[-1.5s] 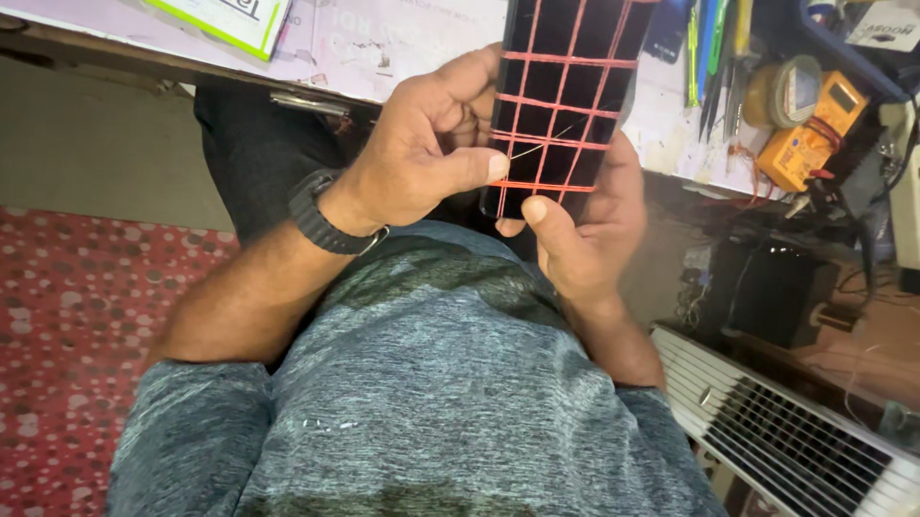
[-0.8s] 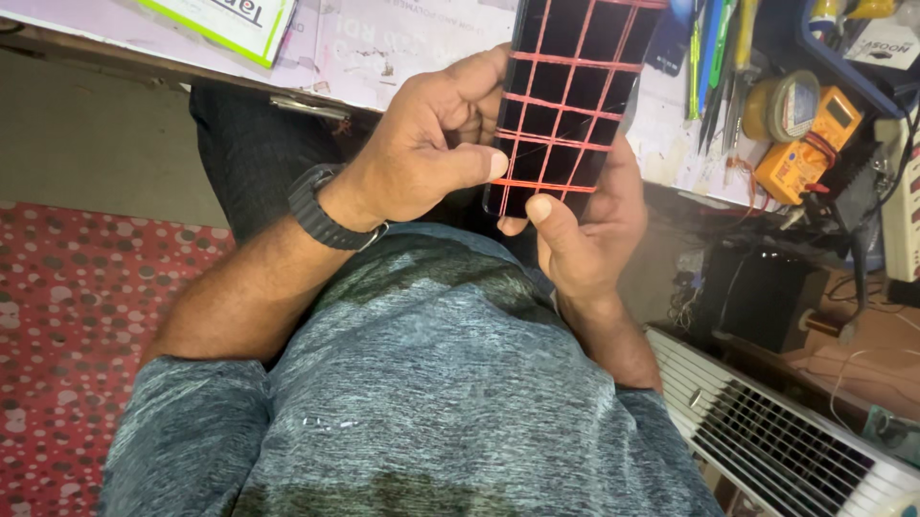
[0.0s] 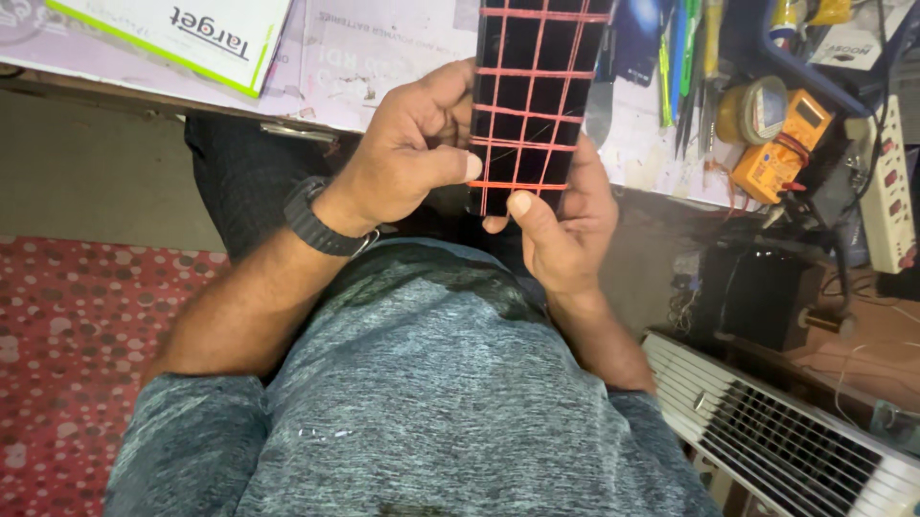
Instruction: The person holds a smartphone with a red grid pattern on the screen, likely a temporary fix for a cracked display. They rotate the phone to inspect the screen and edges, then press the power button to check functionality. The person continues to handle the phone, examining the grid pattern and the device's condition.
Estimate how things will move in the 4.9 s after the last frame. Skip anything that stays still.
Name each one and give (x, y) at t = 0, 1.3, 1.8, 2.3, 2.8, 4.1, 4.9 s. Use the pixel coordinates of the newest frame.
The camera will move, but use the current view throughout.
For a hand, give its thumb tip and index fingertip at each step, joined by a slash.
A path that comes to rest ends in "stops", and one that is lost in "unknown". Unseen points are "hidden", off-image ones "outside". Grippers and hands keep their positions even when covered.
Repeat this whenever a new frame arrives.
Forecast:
smartphone wrapped in red rubber bands: (535, 95) (536, 89) (521, 43) (503, 28) (497, 21) (505, 15) (504, 40)
left hand: (472, 163)/(511, 76) (491, 121)/(518, 79) (477, 65)/(498, 56) (457, 44)/(473, 12) (453, 43)/(463, 2) (478, 43)/outside (490, 53)/(497, 3)
right hand: (519, 193)/(549, 116) (548, 159)/(545, 100) (541, 122)/(553, 61) (534, 113)/(546, 57) (532, 103)/(538, 48) (505, 120)/(537, 45) (473, 165)/(536, 62)

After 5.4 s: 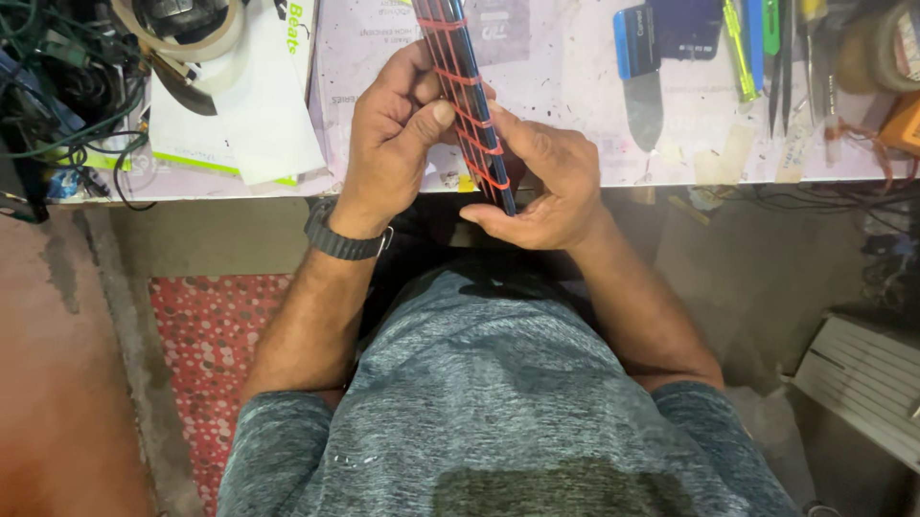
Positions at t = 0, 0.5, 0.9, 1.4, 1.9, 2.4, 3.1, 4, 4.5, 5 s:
smartphone wrapped in red rubber bands: (463, 89) (464, 85) (464, 85) (458, 99) (449, 99) (448, 99) (472, 86) (486, 95) (488, 96) (439, 69)
left hand: (446, 103)/(455, 48) (445, 102)/(455, 45) (447, 101)/(453, 39) (444, 104)/(450, 39) (436, 127)/(454, 36) (437, 122)/(452, 37) (457, 100)/(451, 71) (462, 98)/(464, 65) (462, 98)/(464, 57) (405, 83)/(447, 31)
right hand: (460, 208)/(487, 103) (459, 208)/(489, 104) (458, 209)/(487, 106) (454, 210)/(482, 109) (451, 207)/(473, 121) (449, 207)/(473, 118) (522, 99)/(504, 88) (525, 110)/(516, 99) (534, 111)/(523, 111) (498, 148)/(494, 135)

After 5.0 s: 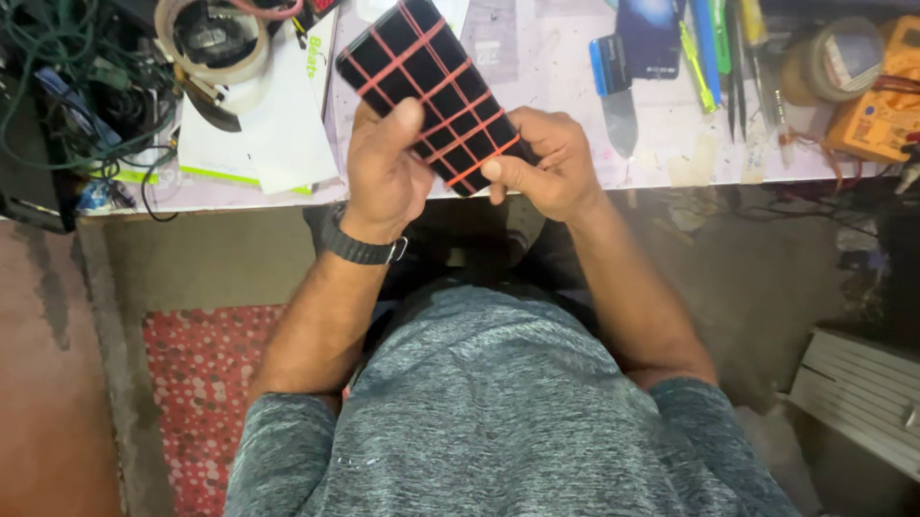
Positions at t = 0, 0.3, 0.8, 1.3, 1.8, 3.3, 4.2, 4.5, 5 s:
smartphone wrapped in red rubber bands: (434, 95) (470, 56) (519, 15) (517, 26) (513, 16) (536, 12) (522, 22) (521, 23) (540, 21)
left hand: (403, 105)/(440, 62) outside/(513, 10) outside outside/(564, 0) outside outside outside outside outside
right hand: (489, 164)/(485, 153) (509, 150)/(495, 137) (528, 127)/(522, 102) (499, 162)/(516, 103) (513, 142)/(519, 91) (490, 141)/(528, 57) (533, 137)/(619, 73) (536, 141)/(616, 80) (497, 149)/(548, 71)

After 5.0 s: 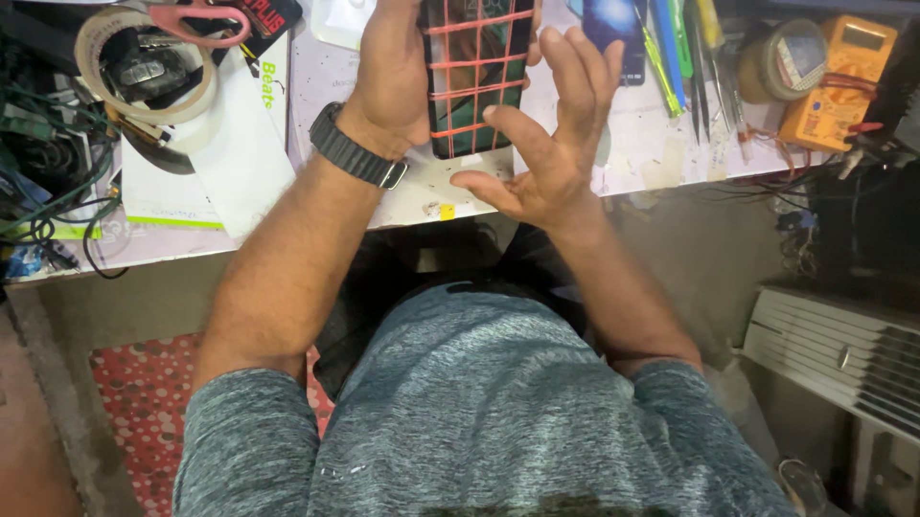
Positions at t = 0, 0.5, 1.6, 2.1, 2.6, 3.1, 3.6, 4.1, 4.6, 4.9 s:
smartphone wrapped in red rubber bands: (479, 57) (479, 46) (481, 49) (483, 41) (480, 38) (469, 47) (470, 48) (467, 42) (477, 44) (477, 45)
left hand: outside/(508, 7) outside outside outside outside outside outside/(505, 2) outside outside outside
right hand: (451, 182)/(493, 104) (464, 164)/(544, 74) (446, 181)/(481, 117) (465, 173)/(543, 89) (465, 169)/(533, 103) (487, 161)/(551, 102) (478, 165)/(540, 113) (468, 172)/(537, 113) (467, 169)/(539, 60) (459, 192)/(513, 95)

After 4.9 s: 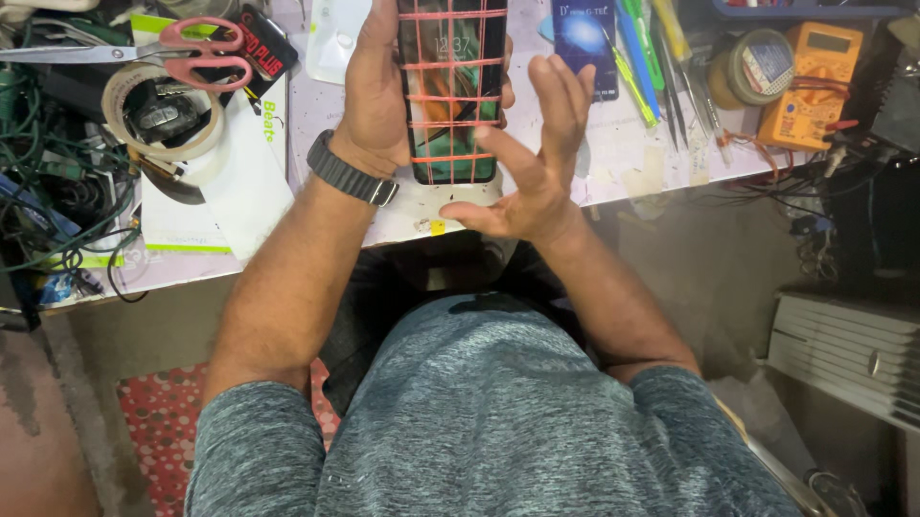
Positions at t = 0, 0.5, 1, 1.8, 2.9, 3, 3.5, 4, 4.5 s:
smartphone wrapped in red rubber bands: (453, 83) (454, 88) (459, 99) (462, 95) (452, 101) (454, 102) (459, 98) (462, 96) (469, 89)
left hand: outside/(488, 31) (397, 10)/(476, 45) (414, 29)/(471, 64) (406, 19)/(489, 47) (398, 21)/(478, 59) (400, 22)/(479, 62) (409, 18)/(487, 56) (412, 21)/(483, 53) (418, 16)/(486, 38)
right hand: (445, 212)/(487, 124) (439, 217)/(476, 168) (432, 223)/(460, 163) (448, 209)/(495, 133) (455, 221)/(487, 166) (453, 229)/(479, 174) (455, 212)/(503, 139) (436, 222)/(462, 154) (437, 209)/(461, 146)

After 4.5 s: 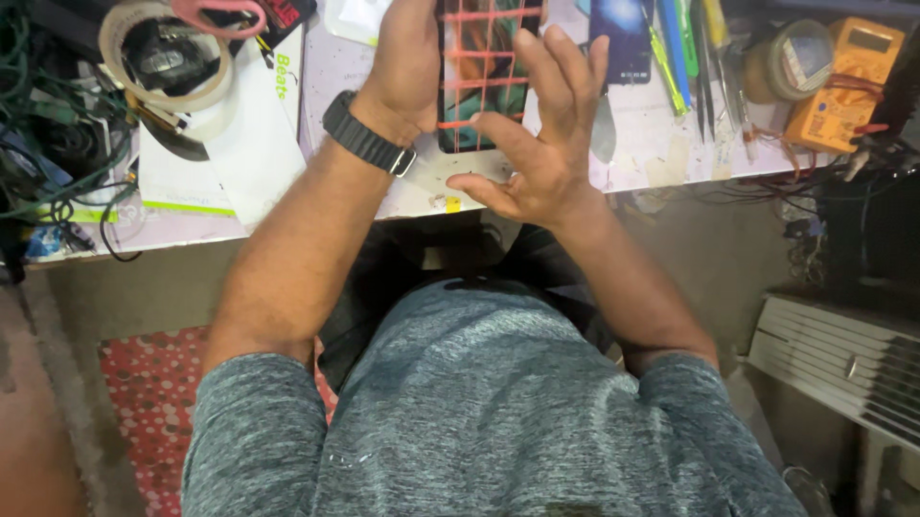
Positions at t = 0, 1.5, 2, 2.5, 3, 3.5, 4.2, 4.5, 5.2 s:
smartphone wrapped in red rubber bands: (489, 50) (480, 25) (483, 31) (468, 23) (464, 18) stops
right hand: (448, 179)/(478, 112) (482, 149)/(555, 75) (483, 151)/(553, 80) (440, 140)/(532, 55) (452, 126)/(535, 56) (444, 129)/(530, 54) (440, 132)/(518, 54) stops

